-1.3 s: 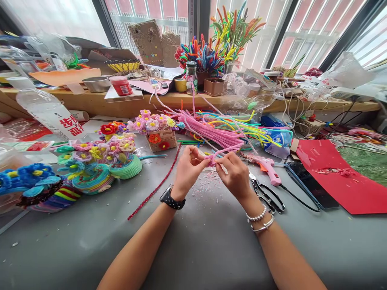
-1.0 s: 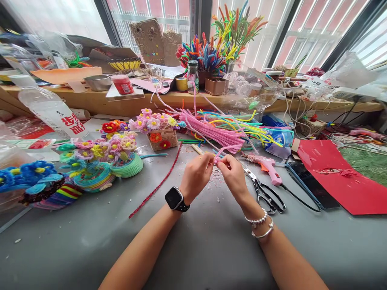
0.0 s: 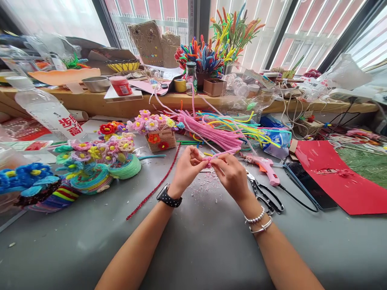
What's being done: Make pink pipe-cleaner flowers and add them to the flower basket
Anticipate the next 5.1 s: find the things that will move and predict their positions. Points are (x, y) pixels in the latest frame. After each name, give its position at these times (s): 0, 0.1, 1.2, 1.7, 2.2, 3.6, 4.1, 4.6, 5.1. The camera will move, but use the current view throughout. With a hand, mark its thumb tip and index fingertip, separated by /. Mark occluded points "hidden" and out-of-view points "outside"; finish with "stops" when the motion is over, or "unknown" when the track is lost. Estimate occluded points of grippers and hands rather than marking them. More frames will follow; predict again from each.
pink pipe-cleaner flower: (210, 161) (211, 161) (212, 159) (213, 160) (214, 158) (206, 157) (199, 151) stops
small silver scissors: (206, 170) (206, 170) (206, 170) (206, 170) (206, 170) (206, 170) (209, 172) (211, 179) (214, 167)
left hand: (210, 161)/(199, 156) (210, 161)/(200, 156) (212, 160)/(200, 155) (213, 162)/(203, 157) (212, 159)/(200, 152) (207, 157)/(191, 151) (197, 150)/(188, 148) (202, 155)/(190, 149) (199, 152)/(187, 148)
right hand: (215, 164)/(211, 163) (214, 164)/(211, 164) (216, 164)/(212, 162) (216, 162)/(220, 168) (218, 158)/(218, 162) (218, 163)/(219, 165) (218, 173)/(217, 171) (221, 182)/(220, 181) (218, 171)/(219, 175)

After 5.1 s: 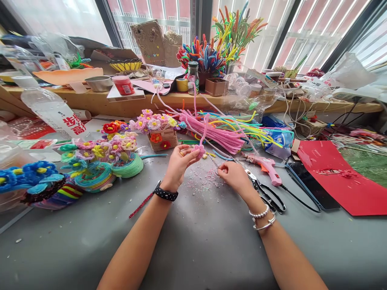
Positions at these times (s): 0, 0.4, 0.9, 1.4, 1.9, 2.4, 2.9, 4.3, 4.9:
right hand: (220, 171)/(220, 174) (210, 169)/(209, 176) (206, 171)/(212, 176) (207, 169)/(217, 175) (207, 172)/(215, 176) (208, 169)/(221, 173) (208, 174)/(220, 177) (208, 173)/(219, 175) (207, 170)/(222, 174)

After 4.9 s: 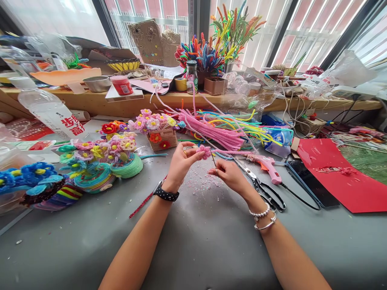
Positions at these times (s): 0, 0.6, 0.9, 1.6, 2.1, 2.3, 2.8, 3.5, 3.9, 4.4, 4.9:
right hand: (207, 170)/(222, 173) (210, 176)/(225, 175) (211, 171)/(226, 174) (207, 167)/(209, 177) (202, 173)/(211, 180) (203, 172)/(214, 178) (204, 168)/(216, 177) (207, 173)/(213, 181) (210, 169)/(218, 177) (207, 173)/(217, 179) (214, 173)/(219, 180)

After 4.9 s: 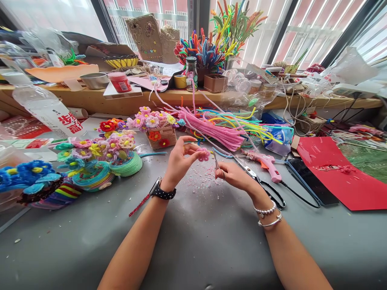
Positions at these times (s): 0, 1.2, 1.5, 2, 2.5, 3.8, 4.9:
pink pipe-cleaner flower: (203, 154) (205, 154) (205, 154) (206, 153) (207, 160) stops
small silver scissors: (216, 164) (215, 166) (215, 166) (217, 162) (219, 168) (220, 171) (221, 166)
left hand: (206, 153)/(195, 142) (207, 156)/(199, 143) (208, 156)/(199, 143) (207, 156)/(198, 142) (209, 160)/(205, 145) (207, 163)/(212, 147) (206, 161)/(210, 147)
right hand: (214, 171)/(219, 179) (206, 177)/(222, 177) (205, 179)/(221, 176) (209, 170)/(226, 173) (215, 182)/(229, 178) (219, 184)/(234, 183) (220, 174)/(234, 178)

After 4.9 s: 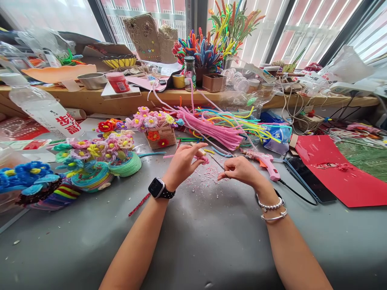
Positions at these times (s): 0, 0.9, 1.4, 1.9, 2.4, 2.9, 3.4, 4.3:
pink pipe-cleaner flower: (204, 160) (204, 160) (200, 153) stops
small silver scissors: (220, 165) (219, 168) (226, 163) (227, 164) (227, 167) (226, 166) (229, 166) (219, 173)
left hand: (204, 160)/(208, 146) (206, 161)/(209, 147) (200, 154)/(202, 151) (200, 154)/(200, 153) (199, 154)/(205, 153) (201, 154)/(202, 148) stops
right hand: (219, 173)/(233, 177) (217, 178)/(232, 178) (222, 169)/(235, 174) (224, 172)/(232, 177) (221, 170)/(234, 176) (227, 169)/(231, 168) (231, 166)/(230, 165) (223, 175)/(224, 180)

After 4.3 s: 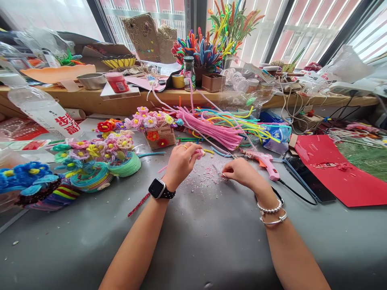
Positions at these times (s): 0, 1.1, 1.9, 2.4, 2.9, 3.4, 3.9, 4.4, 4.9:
small silver scissors: (219, 172) (216, 178) (217, 177) (208, 186) (210, 184) (206, 181) (202, 188) (209, 176) (213, 187)
right hand: (223, 175)/(224, 180) (221, 181)/(222, 183) (223, 180)/(220, 180) (217, 194)/(213, 190) (219, 189)/(215, 186) (212, 186)/(208, 185) (209, 191)/(206, 189) (213, 180)/(210, 180) (220, 189)/(216, 189)

